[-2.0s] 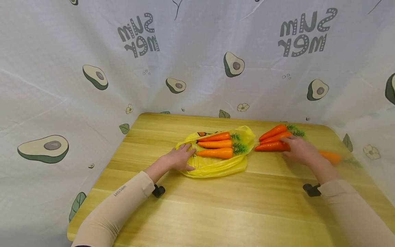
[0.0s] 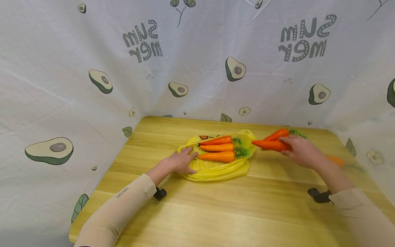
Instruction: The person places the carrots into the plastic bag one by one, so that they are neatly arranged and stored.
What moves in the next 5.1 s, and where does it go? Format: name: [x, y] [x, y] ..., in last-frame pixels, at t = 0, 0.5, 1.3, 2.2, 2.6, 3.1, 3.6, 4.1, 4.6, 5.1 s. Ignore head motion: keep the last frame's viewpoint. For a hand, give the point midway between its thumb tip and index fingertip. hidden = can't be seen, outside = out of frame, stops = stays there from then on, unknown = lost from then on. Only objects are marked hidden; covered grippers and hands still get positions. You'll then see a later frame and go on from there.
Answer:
dark orange carrot: [272, 145] [263, 145] [243, 150] [219, 156] [214, 160] [214, 163] stops
right hand: [289, 147] [279, 148] [260, 151] [236, 157] [230, 161] [229, 164] [229, 166] stops

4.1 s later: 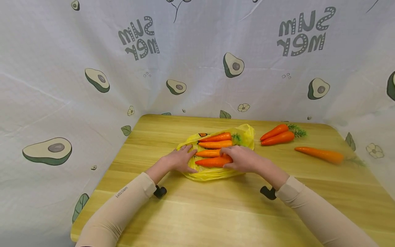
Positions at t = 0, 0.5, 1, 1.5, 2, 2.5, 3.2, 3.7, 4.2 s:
right hand: [230, 164] [231, 163] [230, 164] [231, 148] [234, 139] [234, 138] [249, 135] [269, 133] [286, 136]

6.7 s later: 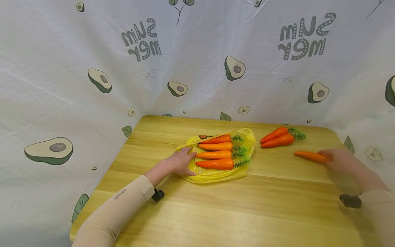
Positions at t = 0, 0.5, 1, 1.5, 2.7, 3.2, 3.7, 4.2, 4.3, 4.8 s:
light orange carrot: [315, 156] [307, 151] [295, 141] [276, 137] [225, 138] [221, 139] [216, 139] stops
right hand: [330, 158] [321, 154] [310, 144] [288, 140] [247, 137] [238, 139] [230, 137] [227, 139] [227, 139] [230, 134]

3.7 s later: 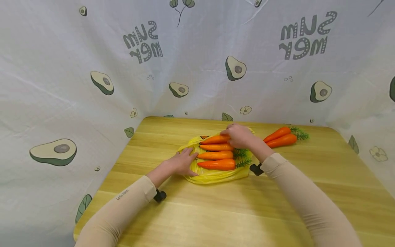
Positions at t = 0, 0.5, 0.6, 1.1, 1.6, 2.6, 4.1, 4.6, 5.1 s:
right hand: [232, 137] [228, 139] [228, 139] [231, 134] [252, 127] [286, 130] [299, 142] stops

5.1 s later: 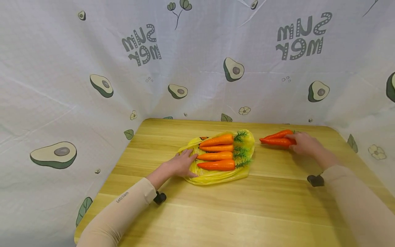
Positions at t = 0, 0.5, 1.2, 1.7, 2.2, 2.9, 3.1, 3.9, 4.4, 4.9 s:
dark orange carrot: [278, 142] [276, 138] [273, 134] [263, 132] [251, 135] [236, 138] [232, 139] [219, 147] stops
right hand: [298, 142] [295, 140] [291, 136] [281, 134] [268, 136] [252, 139] [248, 140] [236, 147] stops

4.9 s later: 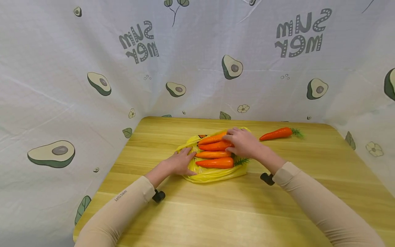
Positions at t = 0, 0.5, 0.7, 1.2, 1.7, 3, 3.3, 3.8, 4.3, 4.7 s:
dark orange carrot: [276, 134] [276, 134] [276, 134] [276, 134] [276, 134] [270, 134] [270, 137] [271, 138] [272, 138] [268, 136]
right hand: [232, 146] [243, 132] [252, 128] [270, 125] [282, 130] [291, 135] stops

